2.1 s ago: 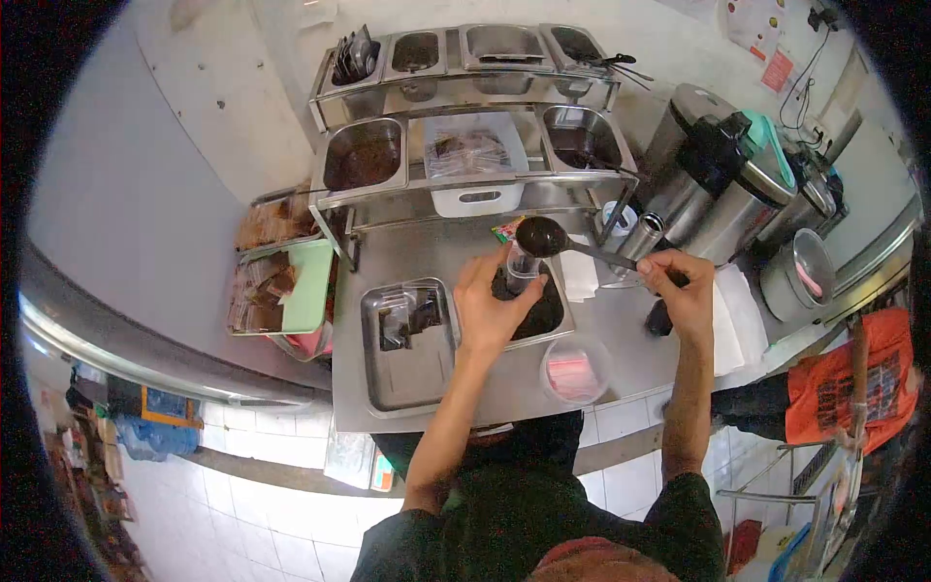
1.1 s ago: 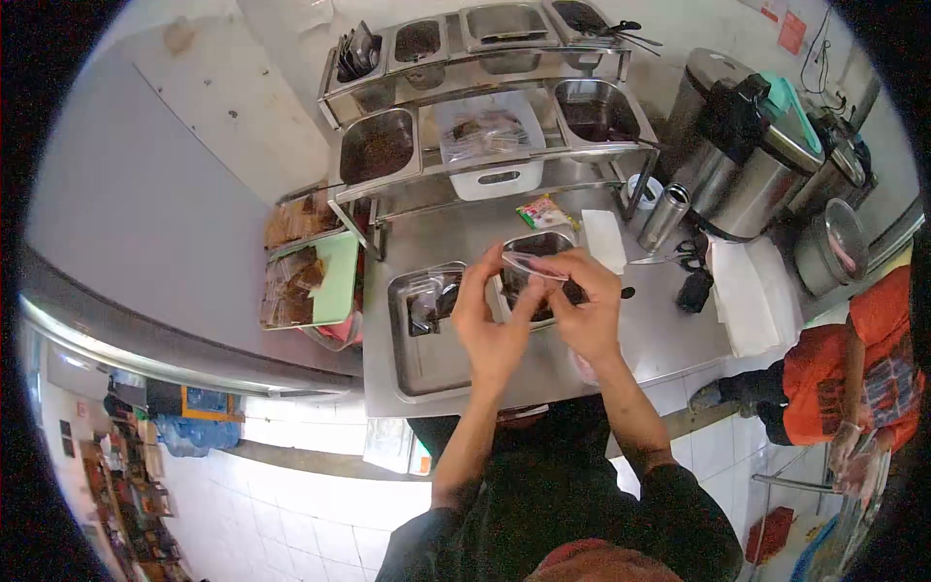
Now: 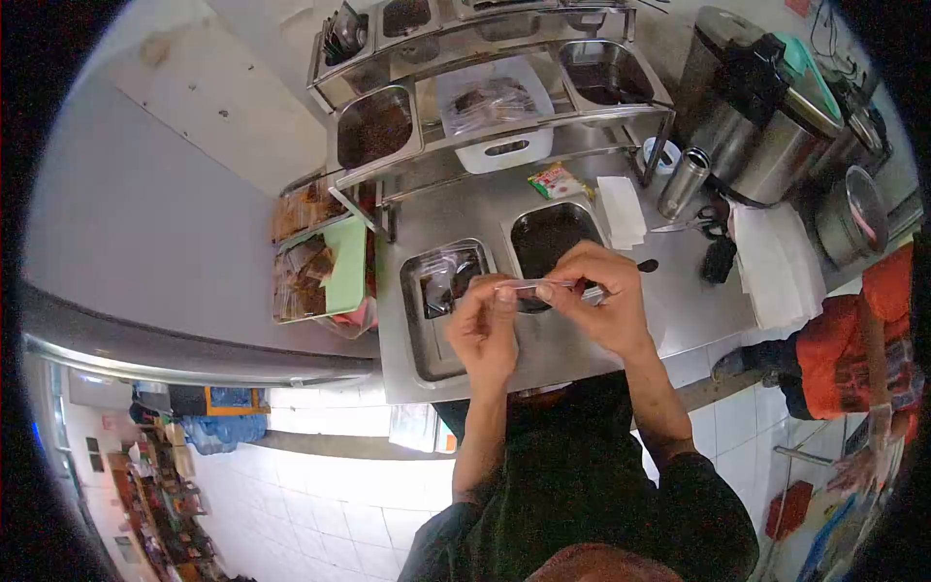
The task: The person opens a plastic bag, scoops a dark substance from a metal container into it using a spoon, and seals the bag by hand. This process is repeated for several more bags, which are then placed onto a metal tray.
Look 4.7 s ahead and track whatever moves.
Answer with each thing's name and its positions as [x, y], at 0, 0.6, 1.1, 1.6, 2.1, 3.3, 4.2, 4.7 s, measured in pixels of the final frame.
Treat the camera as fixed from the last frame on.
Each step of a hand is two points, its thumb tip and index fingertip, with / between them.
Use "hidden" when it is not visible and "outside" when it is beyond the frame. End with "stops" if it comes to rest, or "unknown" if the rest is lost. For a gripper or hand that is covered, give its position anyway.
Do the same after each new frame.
small clear zip bag: [529, 292] [427, 287] stops
small clear zip bag: hidden hidden [624, 325] [629, 315] [591, 304] [588, 300] [585, 297] [582, 311]
left hand: [510, 287]/[515, 285] [402, 269]/[408, 269] [441, 273]/[424, 253] [605, 326]/[607, 319] [605, 326]/[602, 322] [588, 318]/[589, 319] [569, 290]/[537, 250] [578, 316]/[563, 255]
right hand: [542, 294]/[551, 286] [635, 308]/[638, 303] [637, 320]/[641, 313] [648, 307]/[651, 298] [608, 322]/[616, 304] [600, 312]/[600, 293] [618, 311]/[627, 295] [614, 329]/[613, 312]

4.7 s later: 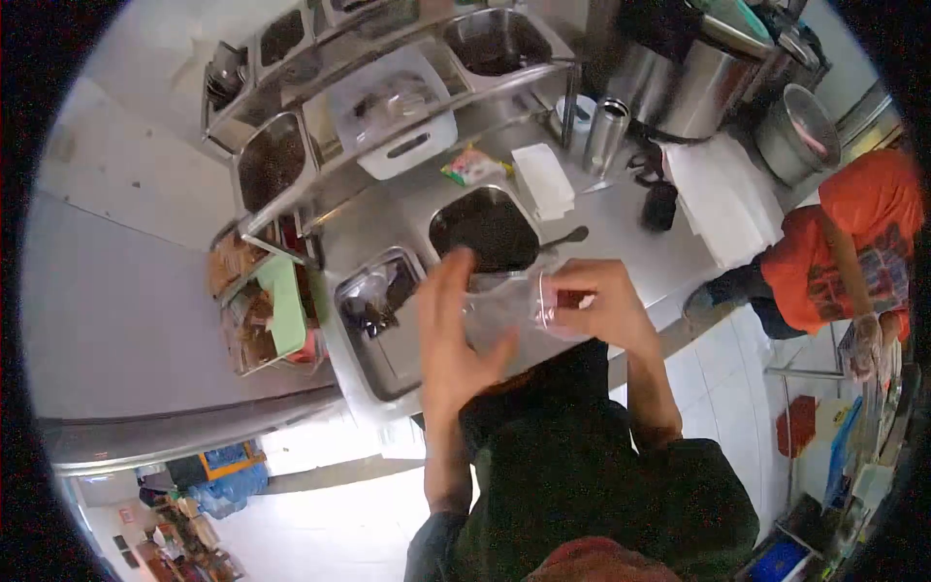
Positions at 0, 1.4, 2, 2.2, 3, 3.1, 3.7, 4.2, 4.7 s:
black long-handled spoon: [541, 247] [512, 258] [538, 233] [535, 215] [504, 180] [501, 185] [501, 192] [492, 197] [487, 204]
small clear zip bag: [512, 303] [416, 349] [414, 292] [413, 275] [446, 239] [446, 236] [440, 239] stops
left hand: [507, 311]/[471, 253] [451, 355]/[405, 322] [442, 304]/[381, 267] [444, 282]/[377, 249] [476, 239]/[399, 207] [479, 239]/[399, 204] [475, 239]/[388, 205] stops
right hand: [551, 313]/[546, 296] [538, 240]/[544, 240] [577, 214]/[578, 228] [591, 207]/[591, 223] [608, 159]/[610, 186] [604, 164]/[609, 193] [603, 169]/[609, 184] [604, 174]/[616, 186] [606, 188]/[618, 181]

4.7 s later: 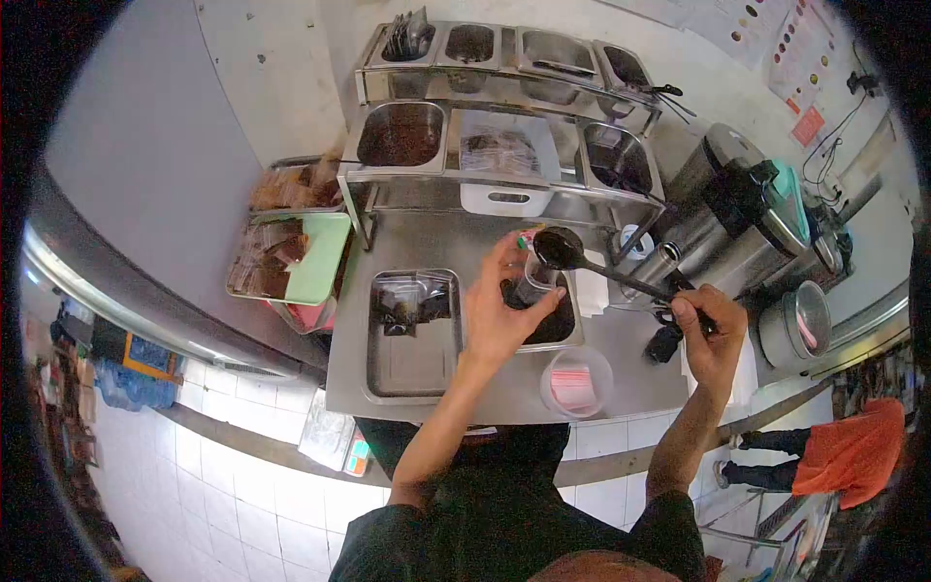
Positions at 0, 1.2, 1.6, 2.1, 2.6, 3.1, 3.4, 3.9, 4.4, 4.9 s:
black long-handled spoon: [611, 274] [605, 298] [615, 283] [585, 314] hidden hidden hidden hidden [579, 326] [579, 326]
small clear zip bag: [534, 281] [526, 282] [529, 279] [530, 282] [534, 291] [539, 310] [536, 315] [530, 316] [429, 323] [431, 301]
left hand: [558, 292]/[511, 232] [557, 290]/[511, 239] [559, 292]/[516, 238] [561, 296]/[512, 240] [552, 305]/[505, 250] [540, 296]/[536, 293] [539, 302]/[536, 296] [523, 306]/[518, 300] [441, 304]/[444, 310] [448, 299]/[423, 272]
right hand: [673, 300]/[680, 300] [660, 324]/[671, 315] [668, 309]/[670, 313] [608, 329]/[615, 324] [543, 297]/[555, 280] [554, 304]/[559, 300] [550, 308]/[555, 304] [543, 315]/[552, 308] [563, 329]/[566, 304] [569, 380]/[570, 373]

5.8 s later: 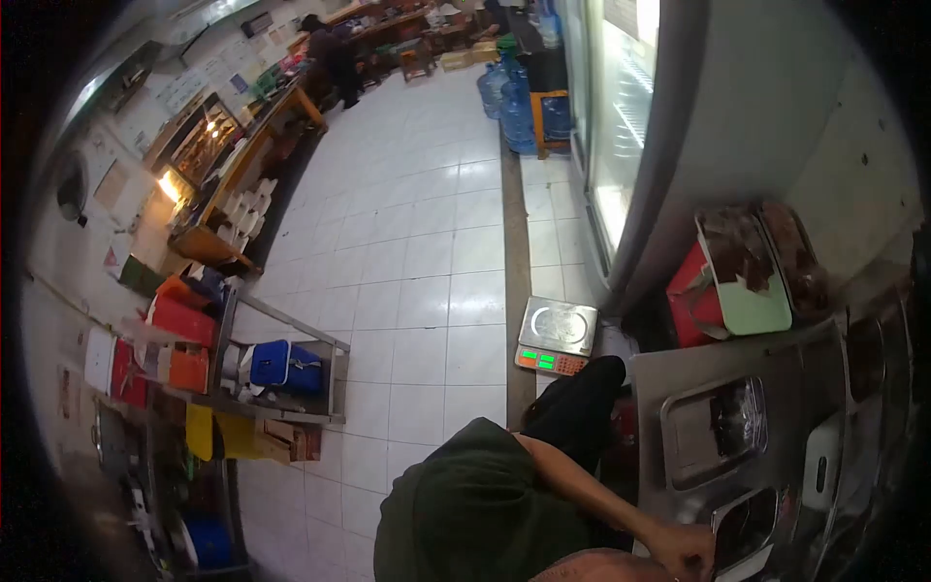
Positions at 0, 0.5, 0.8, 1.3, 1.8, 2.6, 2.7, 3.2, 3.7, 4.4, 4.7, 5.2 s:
small clear zip bag: hidden outside [722, 578] outside outside outside outside [698, 545] [699, 537] [746, 543] [751, 543] [745, 578]

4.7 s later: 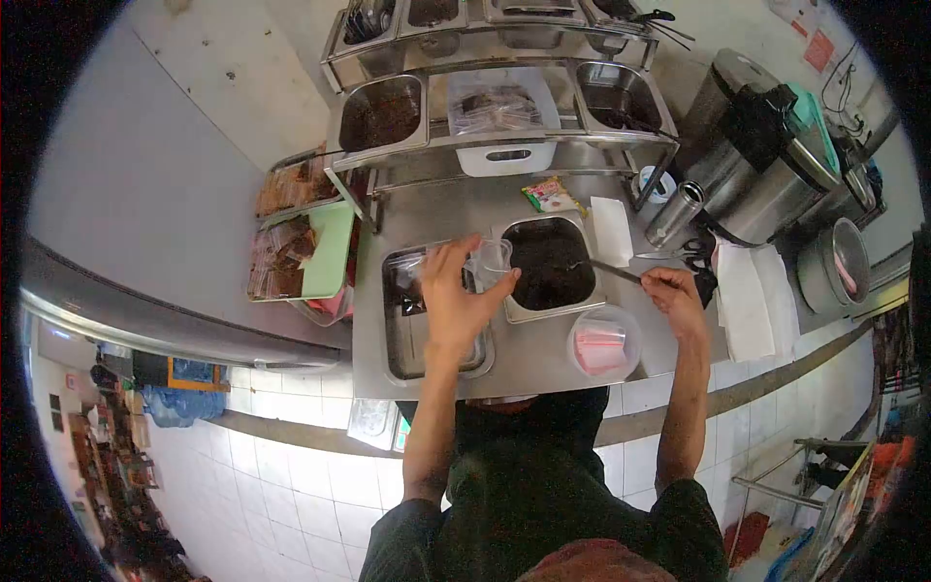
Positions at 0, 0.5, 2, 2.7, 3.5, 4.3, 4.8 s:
black long-handled spoon: [608, 269] [614, 224] [620, 237] [614, 249] [613, 238] hidden hidden
small clear zip bag: [490, 260] [541, 249] [544, 250] [542, 247] [542, 248] [544, 259] [545, 274]
left hand: [510, 272]/[481, 241] [561, 263]/[533, 231] [567, 257]/[536, 226] [565, 253]/[535, 226] [563, 254]/[534, 223] [566, 268]/[534, 226] [533, 267]/[534, 259]
right hand: [644, 282]/[644, 283] [673, 238]/[671, 246] [682, 255]/[683, 245] [682, 278]/[678, 262] [669, 264]/[670, 259] [579, 277]/[585, 253] [550, 274]/[552, 265]

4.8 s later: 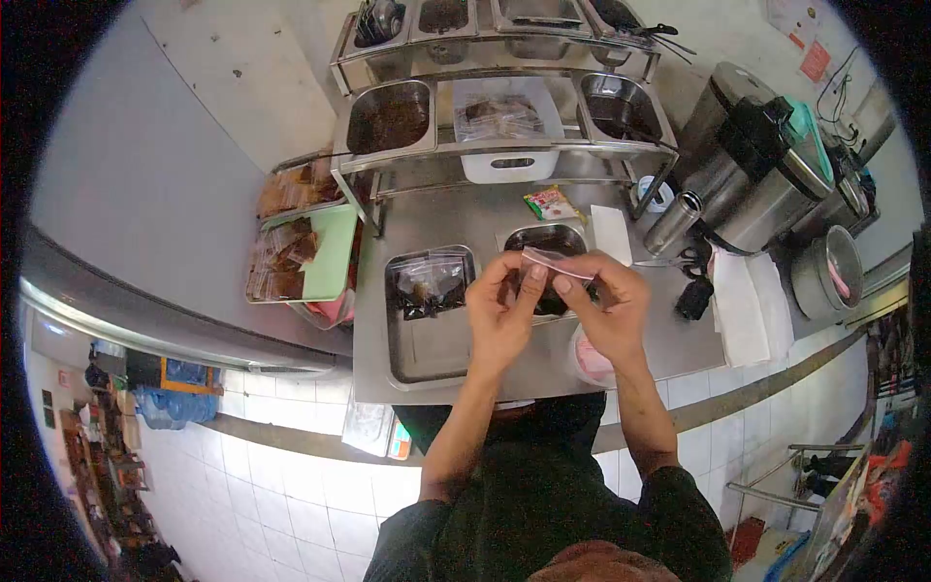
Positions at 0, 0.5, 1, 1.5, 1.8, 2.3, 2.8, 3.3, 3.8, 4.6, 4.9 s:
small clear zip bag: [553, 278] [556, 284] [517, 281] [455, 348] [429, 285] stops
small clear zip bag: hidden hidden hidden hidden hidden [606, 346] [623, 348] [573, 323] [553, 324] [553, 314] [559, 323]
left hand: [543, 270]/[543, 262] [543, 282]/[544, 275] [497, 295]/[495, 292] [430, 333]/[435, 333] [387, 283]/[370, 270] [478, 308]/[466, 284] [597, 364]/[605, 354] [568, 342]/[566, 334] [558, 342]/[550, 340] [525, 310]/[511, 274] [538, 318]/[516, 267]
right hand: [559, 277]/[561, 268] [560, 285]/[566, 274] [521, 285]/[527, 287] [544, 348]/[546, 341] [621, 343]/[624, 333] [616, 349]/[624, 339] [642, 347]/[642, 331] [574, 345]/[587, 331] [563, 346]/[566, 335] [581, 327]/[587, 320] [584, 335]/[581, 308]

